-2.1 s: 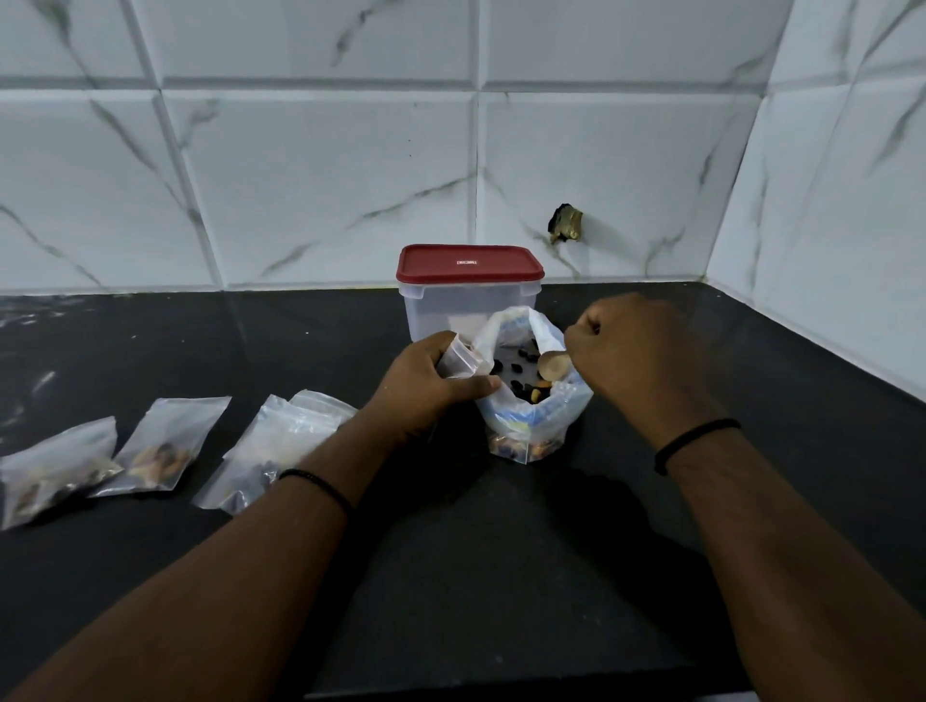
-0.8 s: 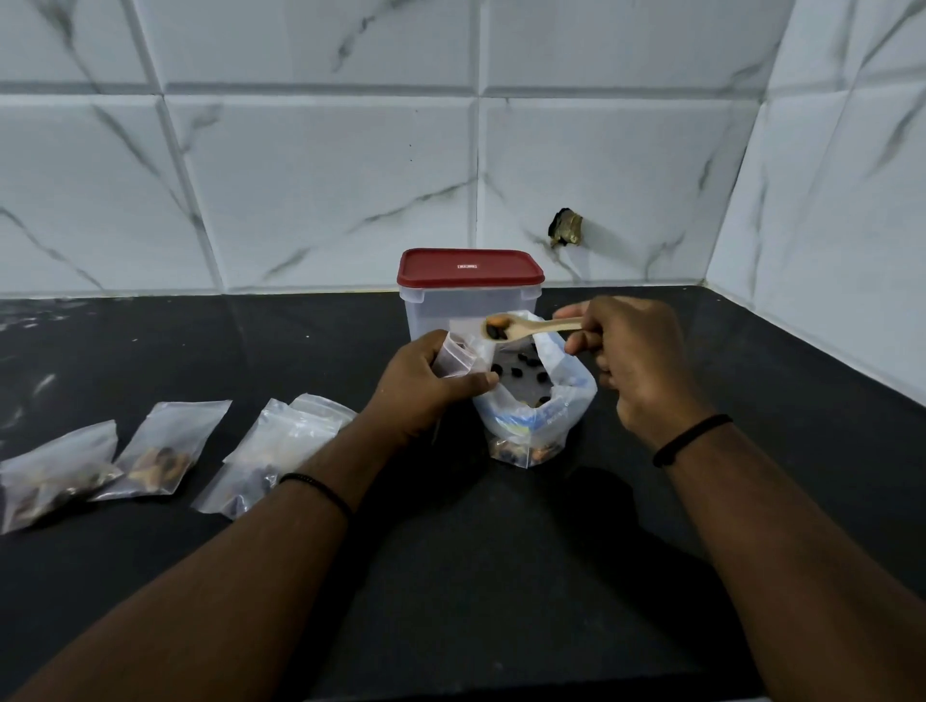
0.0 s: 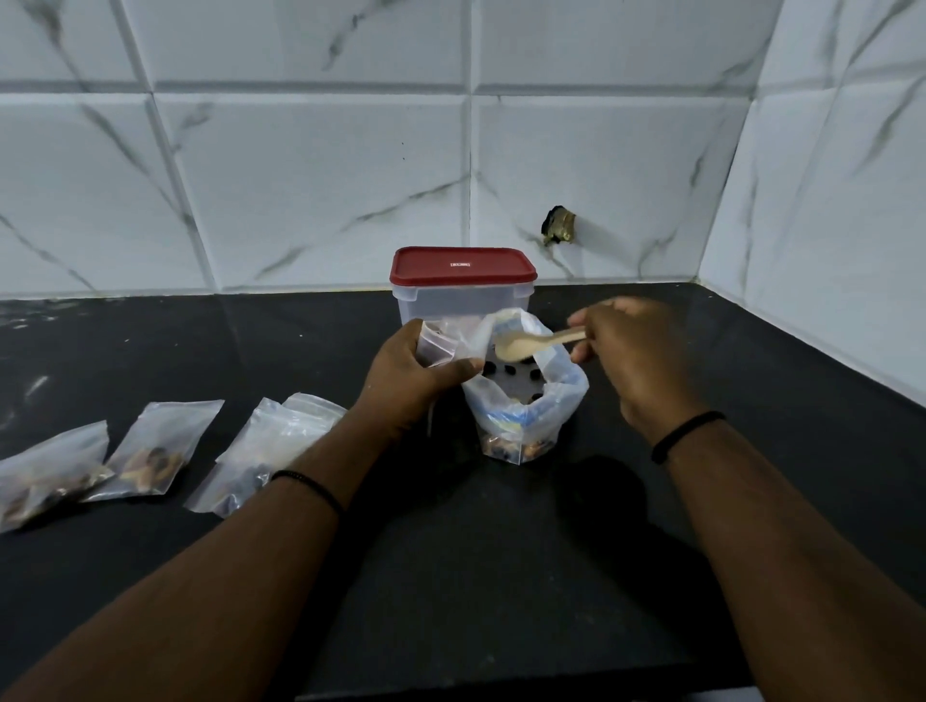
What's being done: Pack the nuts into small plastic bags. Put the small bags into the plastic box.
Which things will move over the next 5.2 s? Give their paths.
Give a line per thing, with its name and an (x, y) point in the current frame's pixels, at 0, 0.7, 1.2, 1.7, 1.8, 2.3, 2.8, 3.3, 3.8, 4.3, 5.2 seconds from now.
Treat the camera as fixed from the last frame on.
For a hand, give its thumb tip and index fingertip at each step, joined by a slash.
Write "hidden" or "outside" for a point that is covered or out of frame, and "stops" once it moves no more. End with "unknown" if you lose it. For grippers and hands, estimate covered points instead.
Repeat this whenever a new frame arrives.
small wooden spoon: (543, 342) (580, 350) (620, 359) (620, 359) (620, 359) (620, 359) (620, 359) (620, 359) (620, 359) (620, 359) (597, 368)
small clear bag of nuts: (447, 349) (422, 355) (473, 350) (481, 354) (483, 355) (484, 361) (484, 366) (451, 334) (344, 488) (288, 521) (325, 507)
large zip bag with blue seal: (524, 394) (516, 383) (537, 397) (537, 397) (537, 397) (537, 397) (537, 397) (537, 397) (537, 397) (537, 397) (585, 385)
left hand: (478, 362)/(455, 332) (378, 284)/(416, 329) (448, 305)/(467, 330) (459, 316)/(466, 321) (461, 319)/(466, 328) (470, 324)/(474, 324) (468, 326)/(473, 326) (419, 301)/(424, 312) (324, 392)/(327, 417) (298, 436)/(291, 438) (534, 348)/(504, 370)
right hand: (590, 318)/(568, 329) (516, 404)/(527, 379) (503, 312)/(502, 327) (513, 315)/(513, 329) (514, 316)/(515, 330) (499, 321)/(502, 328) (497, 323)/(497, 332) (486, 299)/(483, 306) (405, 390)/(401, 405) (350, 449)/(374, 470) (601, 361)/(603, 353)

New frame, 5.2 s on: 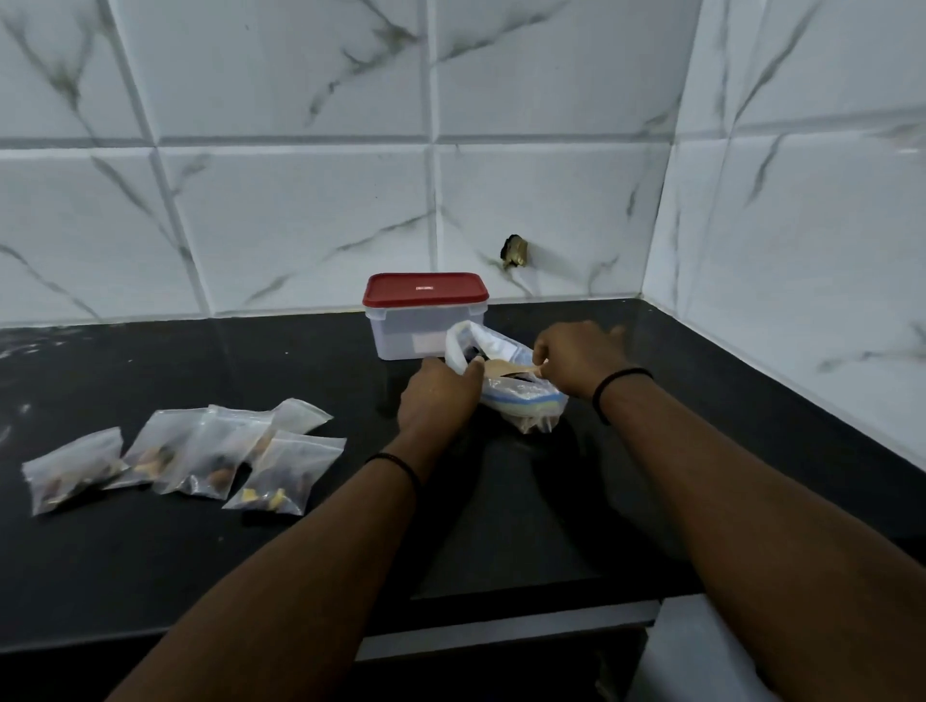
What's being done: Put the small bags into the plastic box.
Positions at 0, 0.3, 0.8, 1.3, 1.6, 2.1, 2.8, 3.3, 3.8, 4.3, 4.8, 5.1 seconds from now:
small wooden spoon: (521, 369) (535, 363) (540, 344) (539, 349) stops
large zip bag with blue seal: (509, 382) (518, 383) (512, 377) (507, 382) (495, 389) (459, 385) (454, 412) (468, 405) (466, 387) (467, 388) (451, 387) (456, 399)
left hand: (479, 356)/(459, 375) (471, 367)/(464, 385) (463, 361)/(458, 368) (469, 348)/(464, 356) (468, 342)/(459, 379) (414, 356)/(406, 366) (405, 373)/(399, 394) (420, 376)/(423, 371) (376, 347)/(370, 346) (384, 334)/(396, 359) (430, 350)/(447, 355) (440, 369)/(452, 364)
right hand: (538, 366)/(540, 359) (564, 359)/(557, 368) (563, 359)/(570, 367) (528, 358)/(533, 363) (528, 385)/(537, 396) (500, 401)/(516, 427) (515, 373)/(521, 389) (527, 369)/(531, 366) (568, 373)/(567, 369) (524, 358)/(529, 375) (461, 338)/(463, 355) (466, 356)/(462, 357)

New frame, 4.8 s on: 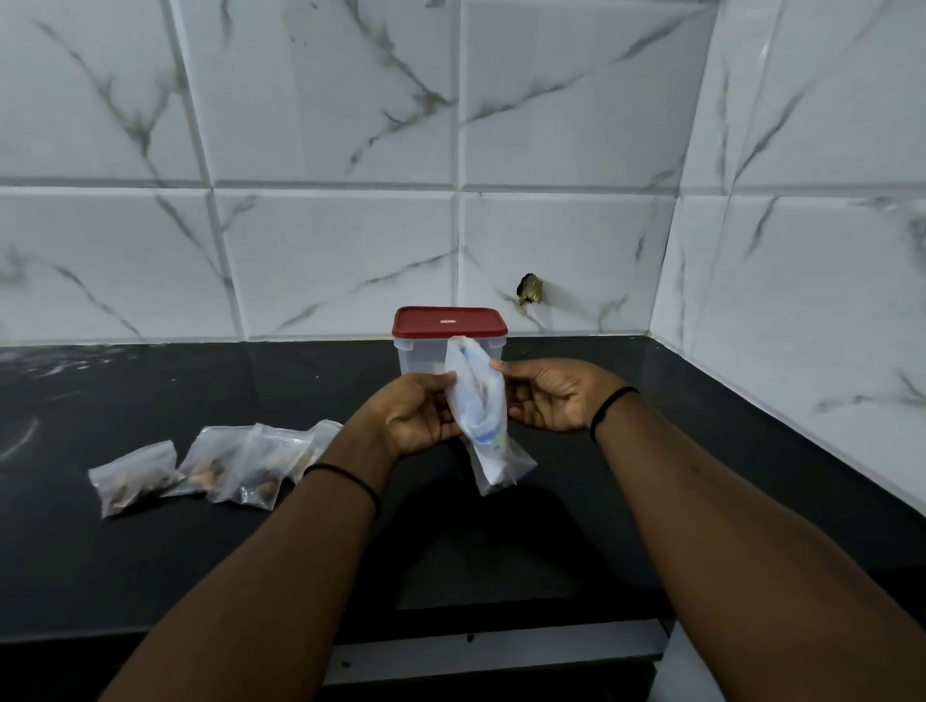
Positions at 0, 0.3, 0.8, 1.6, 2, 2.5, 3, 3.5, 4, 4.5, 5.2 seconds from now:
large zip bag with blue seal: (482, 415) (486, 426) (485, 415) (497, 430) (474, 417) (465, 406) (471, 413) (478, 397) (484, 395) (504, 395) (478, 413)
left hand: (458, 381)/(471, 385) (466, 398)/(476, 393) (391, 370)/(395, 365) (446, 405)/(440, 404) (456, 369)/(448, 373) (448, 374)/(450, 361) (425, 398)/(432, 362) (375, 354)/(375, 356) (415, 332)/(420, 334) (448, 337)/(447, 354) (452, 334)/(480, 341)
right hand: (487, 370)/(488, 386) (491, 387)/(487, 388) (581, 390)/(573, 396) (494, 391)/(496, 408) (493, 377)/(493, 374) (506, 365)/(494, 360) (523, 382)/(527, 361) (590, 360)/(584, 360) (510, 347)/(538, 384) (489, 346)/(481, 354) (485, 336)/(467, 339)

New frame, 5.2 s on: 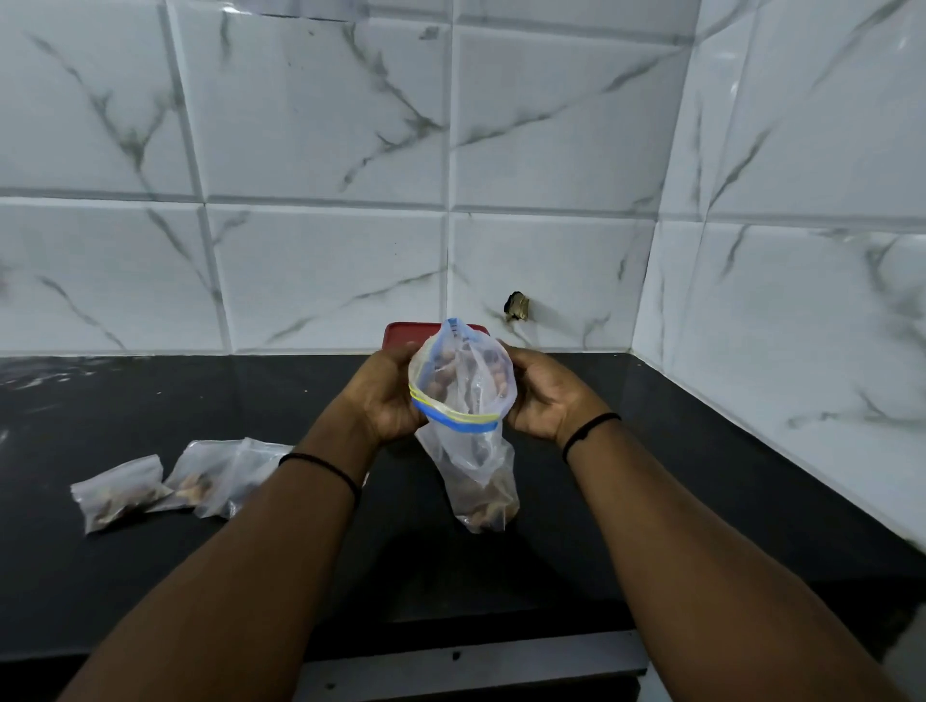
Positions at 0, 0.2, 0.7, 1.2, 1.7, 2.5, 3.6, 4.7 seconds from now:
large zip bag with blue seal: (467, 427) (475, 427) (470, 432) (461, 420) (458, 411) (464, 403) (454, 400) (463, 397)
left hand: (443, 351)/(470, 357) (436, 343)/(460, 350) (434, 384)/(432, 371) (374, 352)/(373, 336) (406, 331)/(388, 349) (405, 331)/(404, 342) (382, 339)/(393, 328) (352, 341)/(354, 332)
right hand: (474, 353)/(457, 355) (474, 340)/(450, 348) (514, 381)/(522, 376) (546, 341)/(535, 322) (544, 362)/(549, 357) (522, 355)/(521, 363) (506, 347)/(529, 332) (562, 325)/(566, 324)

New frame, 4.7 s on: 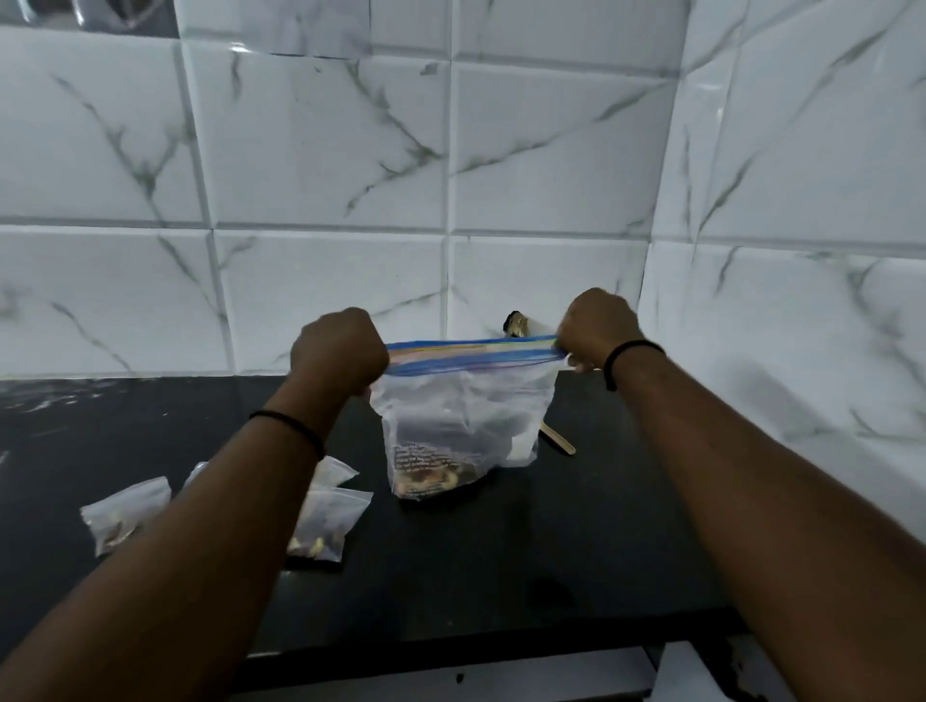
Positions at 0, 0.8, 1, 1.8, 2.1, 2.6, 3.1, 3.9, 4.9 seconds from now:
large zip bag with blue seal: (464, 417) (484, 431) (490, 433) (490, 361) (469, 405) (482, 404) (497, 396) (502, 403) (500, 435)
left hand: (357, 364)/(359, 355) (395, 377)/(409, 343) (439, 415)/(433, 370) (377, 260)/(406, 282) (376, 306)/(403, 323) (398, 322)/(407, 350) (398, 324)/(417, 334) (411, 302)/(430, 334) (429, 388)/(421, 400)
right hand: (560, 346)/(563, 346) (564, 362)/(559, 353) (564, 356)/(558, 353) (609, 259)/(601, 278) (577, 322)/(560, 365) (560, 328)/(556, 339) (587, 307)/(576, 311) (599, 340)/(595, 346) (563, 394)/(595, 423)

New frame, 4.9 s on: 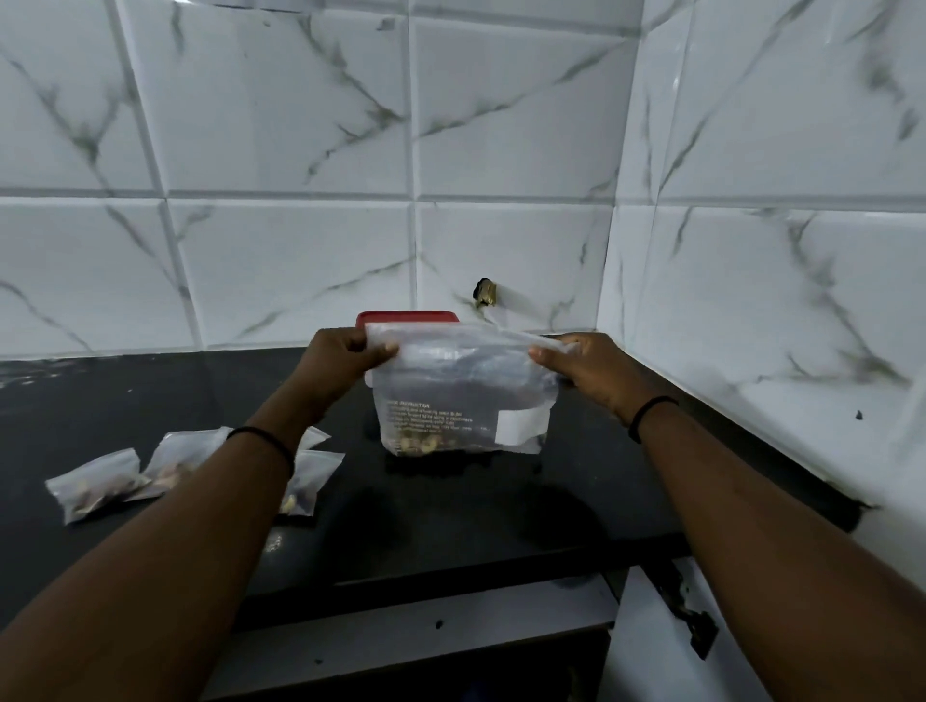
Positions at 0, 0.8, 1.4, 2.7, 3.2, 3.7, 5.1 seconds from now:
large zip bag with blue seal: (463, 389) (482, 384) (483, 430) (524, 439) (538, 426) (562, 421) (562, 421)
clear plastic box with red lid: (407, 321) (407, 321) (407, 321) (407, 321) (407, 321) (407, 321) (392, 372)
left hand: (394, 350)/(388, 361) (408, 336)/(403, 368) (405, 398)/(394, 408) (499, 413)/(498, 411) (488, 413)/(478, 390) (355, 412)/(337, 408) (386, 401)/(359, 381)
right hand: (523, 349)/(556, 377) (540, 355)/(551, 368) (532, 412)/(551, 427) (511, 424)/(500, 410) (532, 415)/(518, 394) (396, 394)/(387, 393) (334, 388)/(340, 354)

